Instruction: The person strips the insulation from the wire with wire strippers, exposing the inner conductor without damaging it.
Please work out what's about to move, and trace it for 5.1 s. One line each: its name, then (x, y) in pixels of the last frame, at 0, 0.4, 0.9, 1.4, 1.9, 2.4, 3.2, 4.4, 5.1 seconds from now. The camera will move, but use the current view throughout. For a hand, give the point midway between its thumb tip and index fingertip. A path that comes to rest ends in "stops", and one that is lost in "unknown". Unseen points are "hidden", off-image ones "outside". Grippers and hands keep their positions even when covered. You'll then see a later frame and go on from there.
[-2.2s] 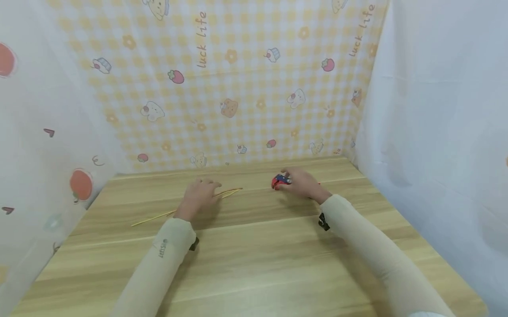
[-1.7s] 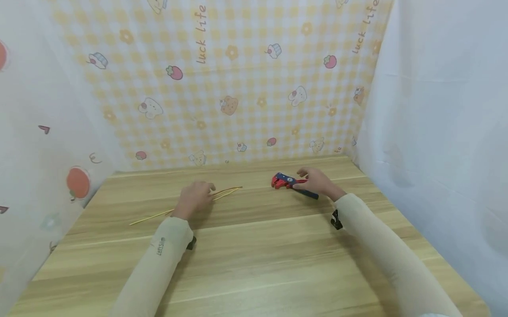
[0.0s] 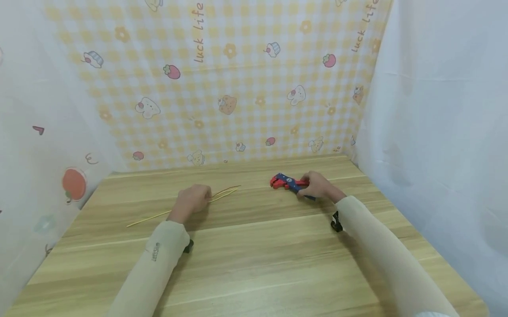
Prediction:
red and blue wire stripper: (293, 184) (293, 184) (288, 182) (293, 176) (300, 172) (305, 170) (301, 173) (284, 186) (278, 188)
red wire: (219, 192) (227, 190) (235, 189) (235, 180) (239, 181) (237, 181) (240, 179) (247, 177) (244, 178)
left hand: (205, 200) (212, 197) (221, 198) (222, 192) (224, 194) (223, 194) (226, 192) (232, 187) (230, 187)
right hand: (297, 188) (297, 188) (295, 187) (296, 182) (294, 183) (291, 182) (290, 184) (278, 203) (278, 205)

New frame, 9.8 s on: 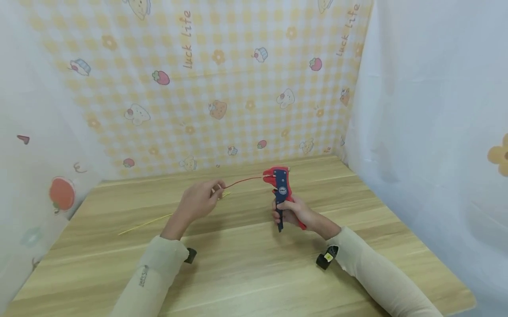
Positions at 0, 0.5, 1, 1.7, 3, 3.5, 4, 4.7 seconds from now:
red wire: (239, 181) (237, 184) (234, 186) (232, 194) (230, 212) (230, 213) (229, 215) (227, 216)
left hand: (221, 191) (221, 195) (218, 196) (217, 204) (215, 220) (215, 220) (214, 219) (211, 205)

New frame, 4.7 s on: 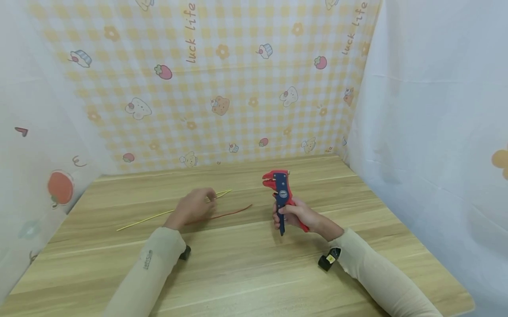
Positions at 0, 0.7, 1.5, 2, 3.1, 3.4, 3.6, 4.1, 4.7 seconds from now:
long yellow wire: (159, 215) (159, 215) (161, 213) (160, 215) (166, 216) (169, 218) (165, 225) (237, 190) (239, 190)
left hand: (212, 202) (210, 199) (209, 202) (209, 201) (219, 197) (224, 196) (226, 196) (229, 195) (232, 195)

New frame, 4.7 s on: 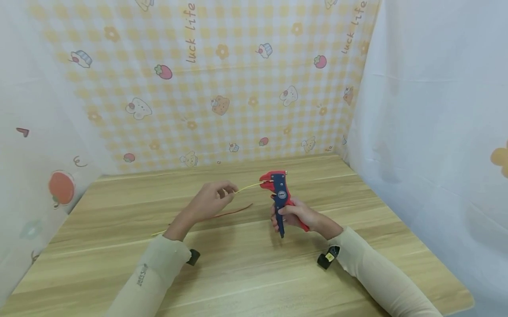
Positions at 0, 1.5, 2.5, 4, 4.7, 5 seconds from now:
long yellow wire: (240, 189) (241, 189) (237, 190) (170, 215) stops
left hand: (232, 195) (234, 195) (234, 196) (222, 203) stops

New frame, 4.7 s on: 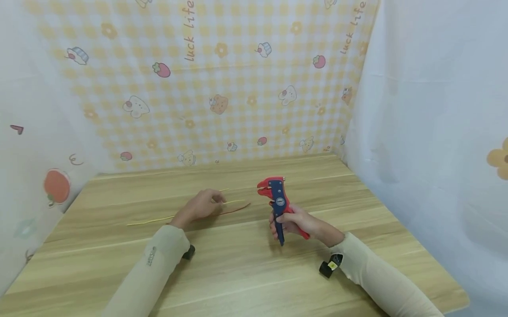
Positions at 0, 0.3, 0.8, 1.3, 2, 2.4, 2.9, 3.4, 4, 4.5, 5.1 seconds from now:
long yellow wire: (167, 218) (166, 216) (168, 216) (185, 212) stops
thin yellow wire: (222, 189) (222, 189) (222, 189) (222, 189) (222, 189) (222, 189) (215, 193) (216, 190) (227, 192) (239, 192) (243, 191)
left hand: (219, 205) (220, 206) (222, 208) (215, 200) (207, 194) (205, 195) (204, 197) (204, 196) (215, 196) (225, 198) (230, 199)

